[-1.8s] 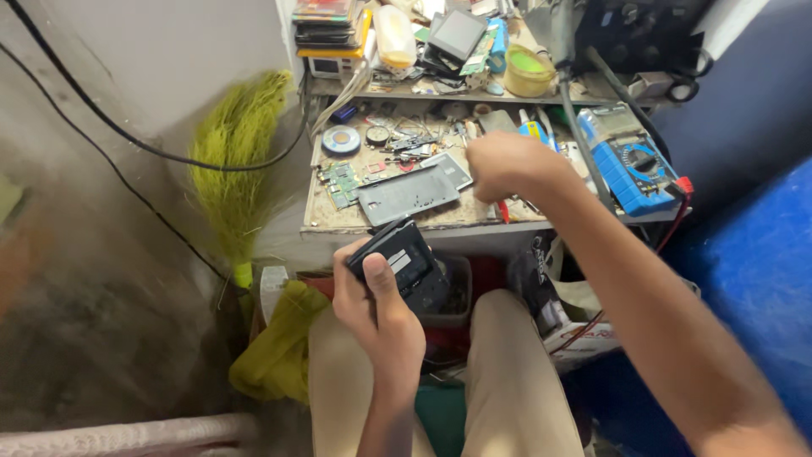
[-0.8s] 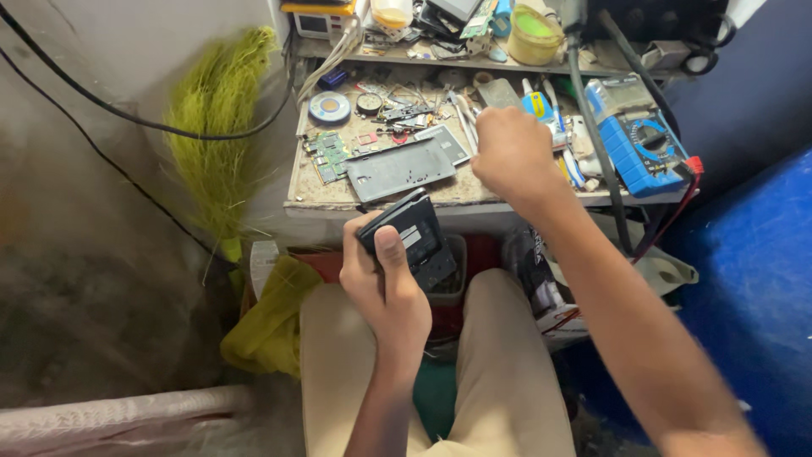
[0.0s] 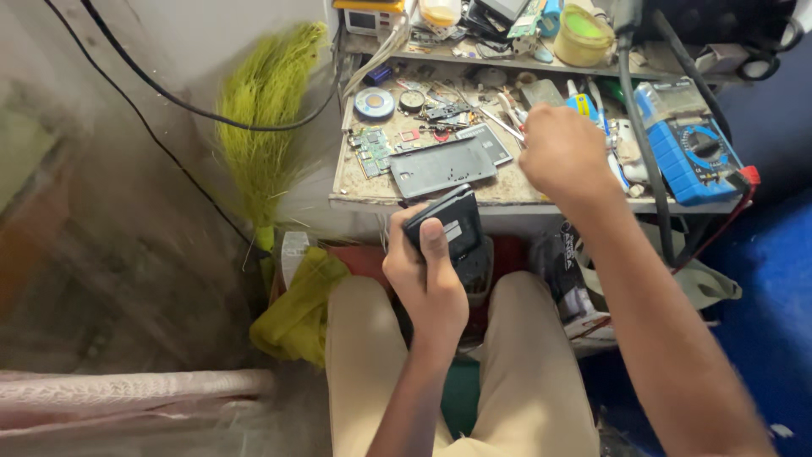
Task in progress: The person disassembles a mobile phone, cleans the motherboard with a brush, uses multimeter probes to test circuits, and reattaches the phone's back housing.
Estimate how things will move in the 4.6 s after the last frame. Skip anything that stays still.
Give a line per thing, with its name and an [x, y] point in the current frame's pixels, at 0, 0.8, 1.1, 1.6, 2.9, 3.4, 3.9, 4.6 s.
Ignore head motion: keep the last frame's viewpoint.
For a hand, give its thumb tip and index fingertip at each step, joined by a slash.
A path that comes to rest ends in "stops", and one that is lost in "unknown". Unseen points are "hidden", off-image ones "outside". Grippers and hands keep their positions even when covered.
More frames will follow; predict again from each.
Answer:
black mobile phone body: [449, 228] [480, 227] [488, 227] [507, 243] [532, 259] [526, 263] [574, 277] [554, 278]
flat metal pry tool: [507, 129] [623, 168] [608, 202] [617, 195] [679, 221] [685, 249] [654, 206] [701, 251]
left hand: [428, 219]/[438, 213] [472, 230]/[468, 221] [490, 229]/[479, 225] [512, 243]/[499, 229] [525, 249]/[512, 243] [524, 254]/[510, 249] [560, 269]/[546, 266] [545, 263]/[531, 264]
right hand: [535, 146]/[535, 139] [574, 196]/[569, 192] [550, 207]/[552, 202] [551, 208]/[576, 204] [611, 221]/[641, 224] [603, 252]/[627, 242] [631, 220]/[617, 216] [637, 241]/[635, 254]

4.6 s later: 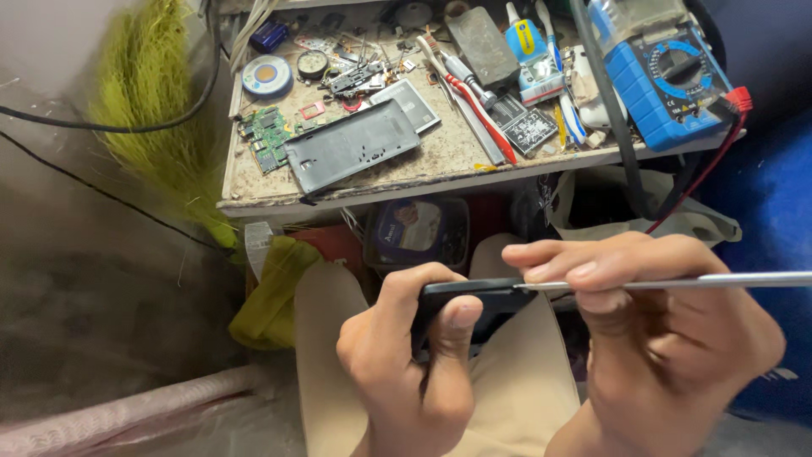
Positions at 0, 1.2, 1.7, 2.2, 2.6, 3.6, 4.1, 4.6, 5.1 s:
black mobile phone body: [480, 305] [428, 247] [430, 235] [440, 199] [305, 249] [275, 257] [281, 263] [289, 265] [302, 265]
flat metal pry tool: [672, 282] [553, 262] [533, 264] [576, 251] [565, 269] [425, 95] stops
silver precision screwdriver: [472, 83] [472, 83] [472, 83] [472, 83] [472, 83] [472, 83] [468, 68] [495, 12] [437, 116]
left hand: [465, 287]/[452, 286] [419, 217]/[410, 220] [435, 219]/[417, 213] [437, 323]/[367, 152] [281, 291]/[234, 171] [153, 260]/[216, 184] [155, 263]/[223, 181] [162, 261]/[233, 182] [182, 257]/[250, 180]
right hand: [582, 259]/[578, 280] [482, 212]/[480, 189] [456, 212]/[460, 195] [512, 169]/[513, 163] [506, 193]/[490, 163] [499, 75]/[515, 57] [496, 97]/[498, 54] outside [447, 96]/[451, 47]

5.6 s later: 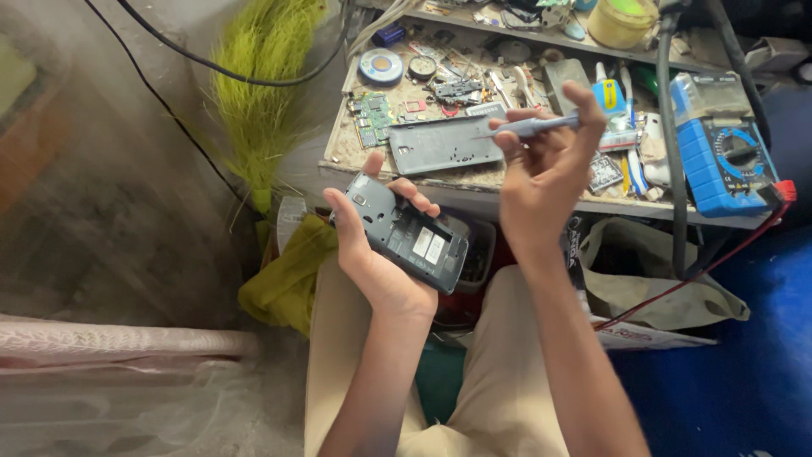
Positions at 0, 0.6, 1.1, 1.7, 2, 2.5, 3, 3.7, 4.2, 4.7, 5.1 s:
black mobile phone body: [406, 234] [407, 232] [406, 230] [410, 222] [421, 241] [475, 272] [481, 274] [482, 274] [481, 277] [477, 276] [483, 272]
silver precision screwdriver: [533, 127] [513, 129] [518, 128] [540, 133] [565, 187] [561, 209] [563, 211] [563, 211] [566, 213] [563, 217] [574, 209]
left hand: [323, 195]/[377, 153] [326, 194]/[379, 153] [325, 195]/[378, 153] [318, 196]/[381, 146] [314, 198]/[427, 165] [385, 209]/[498, 216] [396, 217]/[505, 220] [400, 216]/[509, 226] [400, 216]/[507, 218] [397, 207]/[504, 206] [395, 199]/[501, 178]
right hand: [502, 132]/[563, 95] [487, 136]/[542, 93] [490, 135]/[546, 91] [514, 134]/[588, 93] [564, 190]/[619, 149] [547, 217]/[595, 210] [543, 214]/[597, 202] [540, 216]/[595, 213] [541, 226]/[610, 221] [534, 241]/[611, 240] [553, 227]/[617, 233]

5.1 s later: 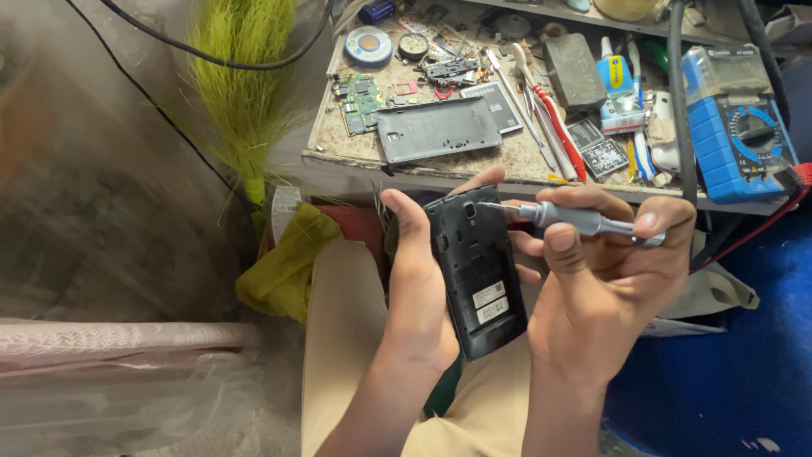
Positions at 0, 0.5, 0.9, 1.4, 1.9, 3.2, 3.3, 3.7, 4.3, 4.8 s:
black mobile phone body: [477, 272] [475, 281] [477, 281] [483, 282] [486, 285] [474, 276] [474, 276] [475, 275] [475, 275] [482, 248]
silver precision screwdriver: [574, 220] [539, 222] [535, 223] [536, 225] [547, 225] [559, 230] [562, 233] [562, 235] [556, 233] [579, 263]
left hand: [380, 193]/[498, 168] [367, 215]/[489, 186] [374, 216]/[492, 186] [435, 197]/[495, 186] [428, 200]/[498, 186] [382, 214]/[491, 186] [381, 216]/[492, 186] [384, 225]/[492, 186] [392, 230]/[492, 189] [452, 263]/[507, 203]
right hand: [553, 225]/[626, 231] [518, 230]/[593, 231] [514, 228]/[588, 227] [513, 229]/[588, 230] [524, 232]/[600, 232] [542, 227]/[635, 190] [545, 227]/[654, 180] [544, 229]/[667, 182] [537, 230]/[658, 183] [558, 256]/[610, 258]

